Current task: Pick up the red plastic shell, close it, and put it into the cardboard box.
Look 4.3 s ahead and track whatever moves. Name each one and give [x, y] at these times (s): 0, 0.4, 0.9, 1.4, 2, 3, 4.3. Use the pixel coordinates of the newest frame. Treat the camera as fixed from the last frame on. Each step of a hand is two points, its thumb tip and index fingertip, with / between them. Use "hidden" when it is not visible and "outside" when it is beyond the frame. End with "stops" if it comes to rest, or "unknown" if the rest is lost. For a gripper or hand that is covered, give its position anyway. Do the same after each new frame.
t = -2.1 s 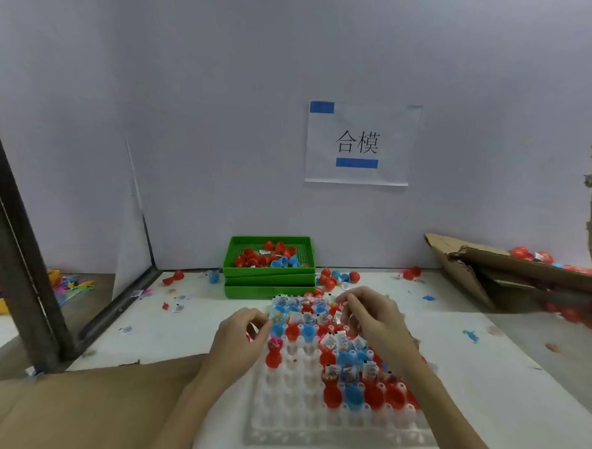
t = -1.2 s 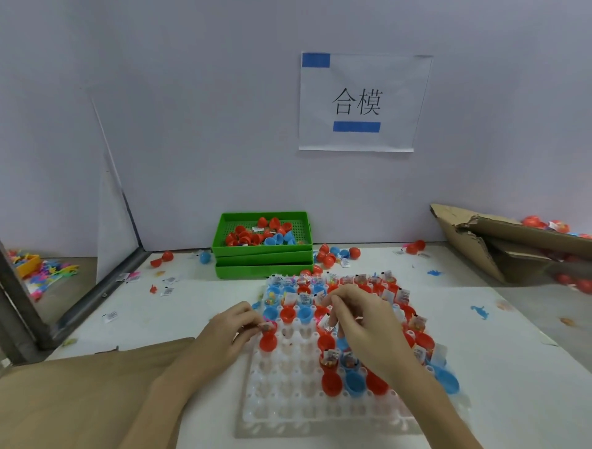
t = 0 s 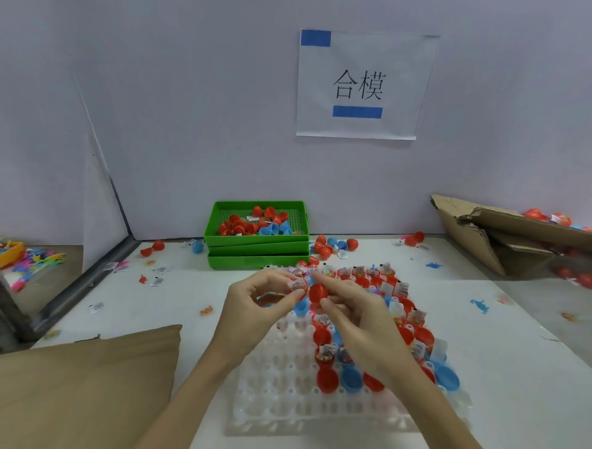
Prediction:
left hand: [301, 291]/[300, 288] [310, 297]/[299, 272] [308, 293]/[314, 291] [308, 293]/[313, 281] [318, 299]/[314, 278] [318, 300]/[317, 276] [327, 306]/[321, 282]
right hand: [320, 303]/[313, 270] [325, 294]/[320, 284] [321, 294]/[319, 284] [322, 294]/[322, 285] [328, 291]/[326, 279] stops

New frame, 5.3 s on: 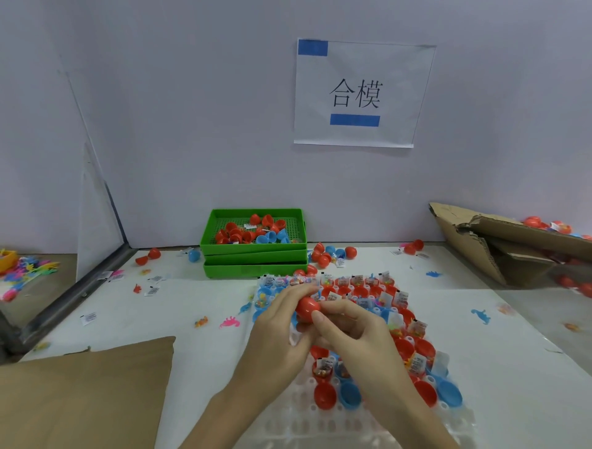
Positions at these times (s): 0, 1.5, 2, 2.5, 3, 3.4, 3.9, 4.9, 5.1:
red plastic shell: [308, 309] [323, 310] [321, 313] [316, 310] [458, 192] hidden hidden hidden hidden
red plastic shell: [319, 351] [319, 351] [319, 351] [319, 351] [319, 351] [319, 351] [323, 343] [310, 311] [307, 302]
left hand: [317, 320]/[319, 284] [314, 301]/[330, 300] [318, 304]/[321, 302] [312, 300]/[318, 311] [261, 279]/[279, 293] [286, 300]/[289, 304] [315, 352]/[320, 358] [316, 320]/[304, 303] [308, 308]/[299, 282]
right hand: [313, 314]/[311, 305] [308, 324]/[319, 289] [311, 324]/[320, 290] [310, 325]/[311, 292] [417, 196]/[410, 203] [340, 287]/[333, 284] [329, 313]/[320, 310] [319, 298]/[317, 286] [313, 299]/[315, 287]

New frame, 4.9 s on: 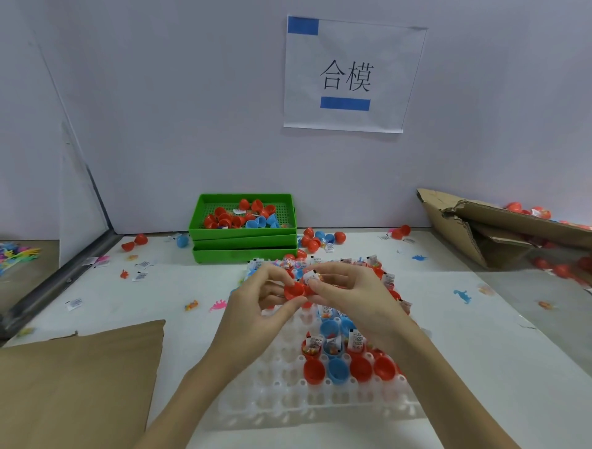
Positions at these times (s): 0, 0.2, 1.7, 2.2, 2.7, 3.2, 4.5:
red plastic shell: [300, 286] [297, 278] [286, 278] [282, 280] [286, 276] stops
left hand: [305, 300]/[293, 284] [297, 288]/[289, 263] [288, 281]/[287, 263] [286, 282]/[279, 273] [282, 275]/[283, 263] [282, 274]/[286, 254] [286, 288]/[283, 258]
right hand: [308, 279]/[306, 268] [303, 281]/[304, 268] [294, 289]/[286, 265] [292, 287]/[285, 272] [293, 283]/[284, 266] [291, 280]/[293, 258] [288, 285]/[289, 255]

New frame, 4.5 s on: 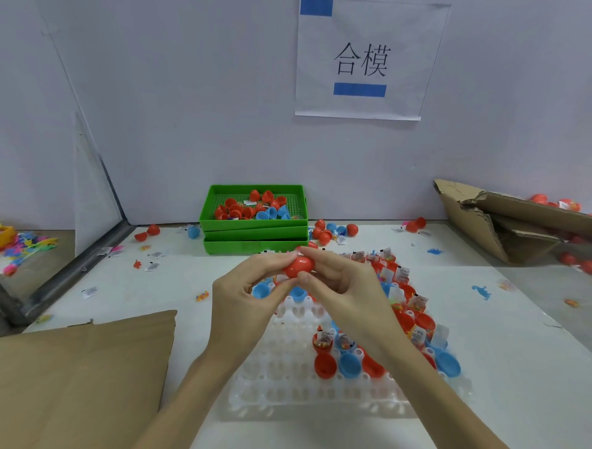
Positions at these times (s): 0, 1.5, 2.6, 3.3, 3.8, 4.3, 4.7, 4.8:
red plastic shell: [324, 356] [324, 356] [324, 356] [324, 356] [329, 334] [307, 282] [308, 277] [309, 275]
left hand: [298, 280]/[294, 250] [306, 289]/[301, 261] [302, 298]/[302, 294] [315, 345]/[333, 329] [323, 328]/[326, 311] [298, 284]/[296, 275] [301, 283]/[304, 270] [297, 280]/[303, 269]
right hand: [300, 277]/[300, 246] [293, 277]/[296, 261] [390, 222]/[385, 215] [348, 266]/[340, 261] [342, 269]/[335, 265] [315, 290]/[315, 282] [315, 274]/[312, 267] [312, 278]/[309, 268]

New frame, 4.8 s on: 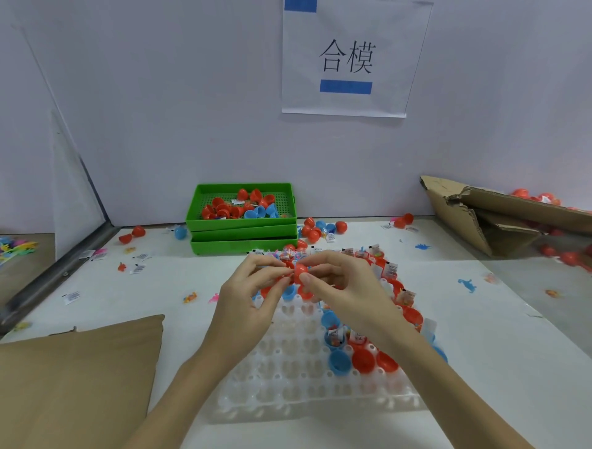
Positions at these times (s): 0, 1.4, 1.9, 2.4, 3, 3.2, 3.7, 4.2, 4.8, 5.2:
red plastic shell: [297, 273] [292, 274] [291, 268] [290, 267] [293, 261] [292, 267] [299, 272] [298, 273] [297, 277] [293, 271]
left hand: [286, 279]/[291, 267] [281, 273]/[292, 263] [287, 273]/[289, 252] [284, 275]/[288, 251] [287, 270]/[286, 245] [284, 271]/[279, 243] [290, 273]/[288, 247] [289, 273]/[295, 254] [298, 270]/[291, 254] [280, 267]/[290, 255]
right hand: [301, 276]/[297, 266] [296, 278]/[293, 260] [301, 272]/[295, 253] [299, 273]/[293, 252] [296, 273]/[299, 251] [295, 280]/[288, 244] [287, 288]/[296, 260] [286, 288]/[296, 257] [287, 295]/[286, 256] [282, 291]/[292, 252]

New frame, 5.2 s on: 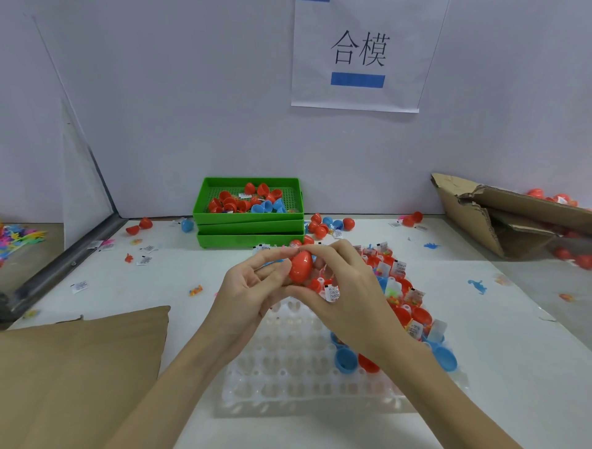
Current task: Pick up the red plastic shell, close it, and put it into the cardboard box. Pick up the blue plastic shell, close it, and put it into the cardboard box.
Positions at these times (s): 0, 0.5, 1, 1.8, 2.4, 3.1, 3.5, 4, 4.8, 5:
red plastic shell: [301, 267] [307, 274] [308, 279] [395, 168] hidden hidden hidden hidden hidden hidden
blue plastic shell: hidden hidden hidden [256, 278] [256, 278] [267, 257] [304, 279] [305, 287] [311, 279] [311, 280]
left hand: [287, 262]/[298, 251] [308, 280]/[303, 269] [307, 284]/[304, 278] [232, 259]/[242, 256] [247, 287]/[254, 289] [267, 277]/[261, 273] [298, 297]/[296, 292] [317, 302]/[311, 271] [241, 257]/[243, 251] [269, 244]/[259, 234]
right hand: [289, 286]/[300, 247] [300, 286]/[307, 269] [298, 288]/[307, 282] [398, 162]/[381, 167] [333, 256]/[328, 259] [333, 271]/[325, 263] [317, 279]/[314, 254] [312, 283]/[313, 272] [319, 272]/[322, 267] [320, 273]/[323, 266]

